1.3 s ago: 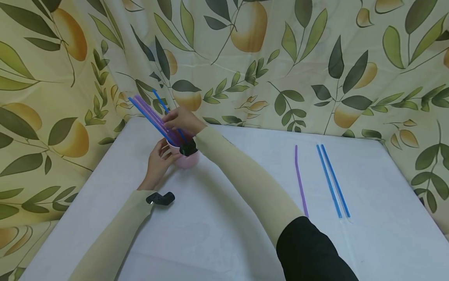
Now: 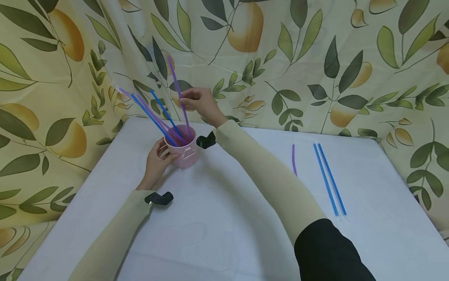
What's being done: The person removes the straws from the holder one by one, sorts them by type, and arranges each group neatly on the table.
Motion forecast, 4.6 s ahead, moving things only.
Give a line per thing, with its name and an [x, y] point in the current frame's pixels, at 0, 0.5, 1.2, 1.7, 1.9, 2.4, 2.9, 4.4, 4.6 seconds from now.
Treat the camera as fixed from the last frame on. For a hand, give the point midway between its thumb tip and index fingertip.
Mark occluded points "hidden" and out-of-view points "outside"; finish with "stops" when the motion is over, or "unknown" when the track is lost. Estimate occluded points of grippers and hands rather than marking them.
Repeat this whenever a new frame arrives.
purple straw: [180, 97] [188, 94] [198, 75] [221, 77] [234, 88] [275, 121] [297, 153] [294, 177] [295, 178]
right hand: [188, 99] [195, 94] [205, 74] [227, 77] [241, 86] [280, 114] [303, 143] [299, 163] [300, 165]

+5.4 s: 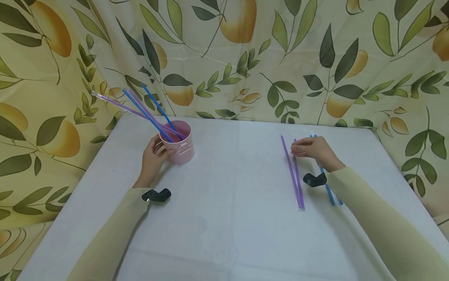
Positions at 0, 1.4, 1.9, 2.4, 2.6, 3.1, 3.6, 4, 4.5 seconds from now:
purple straw: [139, 115] [139, 115] [142, 115] [148, 115] [148, 115] [149, 109] [149, 113] [151, 113] [153, 112]
right hand: [299, 146] [179, 115] [172, 124] [173, 129] [173, 129] [172, 125] [175, 129] [172, 128] [169, 119]

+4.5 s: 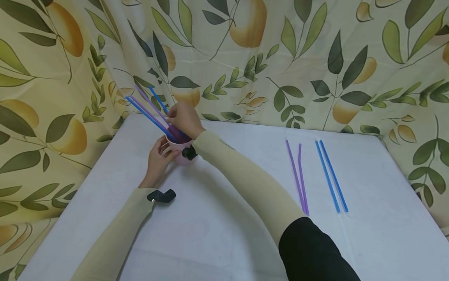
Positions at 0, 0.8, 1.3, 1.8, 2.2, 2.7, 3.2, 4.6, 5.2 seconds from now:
purple straw: [161, 113] [160, 113] [173, 94] [200, 66] [225, 79] [268, 120] [300, 158] [299, 175] [299, 175]
right hand: [176, 120] [170, 117] [182, 100] [206, 69] [231, 82] [273, 117] [306, 148] [309, 157] [307, 121]

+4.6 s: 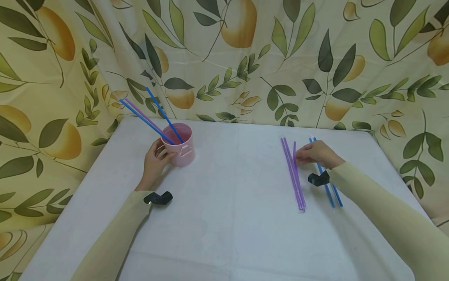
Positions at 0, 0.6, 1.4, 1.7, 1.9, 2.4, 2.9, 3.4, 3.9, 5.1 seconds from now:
blue straw: [165, 115] [165, 115] [165, 115] [165, 115] [165, 115] [165, 115] [162, 116] [162, 114] [168, 102] [234, 101]
right hand: [303, 154] [299, 119] [214, 104] [189, 110] [180, 112] [175, 113] [173, 119] [173, 117] [175, 100] [240, 99]

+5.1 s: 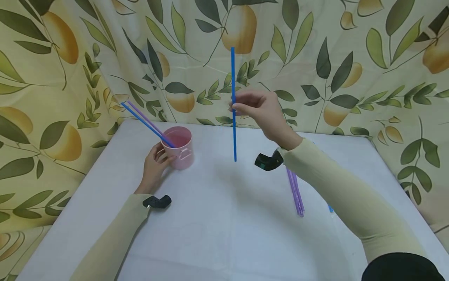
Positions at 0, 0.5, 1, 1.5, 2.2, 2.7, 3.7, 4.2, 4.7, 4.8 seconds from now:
blue straw: [234, 105] [273, 126] [317, 148] [336, 163] [334, 174] [329, 174] stops
right hand: [239, 103] [279, 120] [320, 136] [338, 149] [336, 162] [334, 163] [329, 138] [292, 116] [243, 103] [231, 103]

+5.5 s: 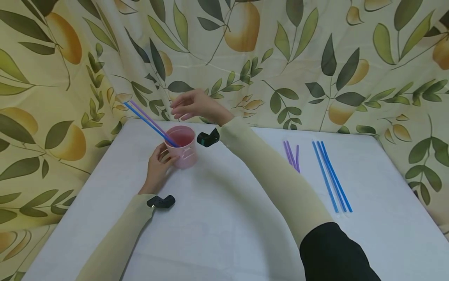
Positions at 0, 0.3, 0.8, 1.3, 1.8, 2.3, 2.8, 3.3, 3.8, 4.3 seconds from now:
purple straw: [154, 123] [154, 123] [154, 123] [154, 124] [161, 116] [170, 98] [186, 77] [223, 104] [267, 133] [297, 160]
right hand: [181, 111] [174, 116] [168, 125] [167, 128] [171, 121] [177, 95] [193, 79] [229, 101] [271, 124] [301, 147]

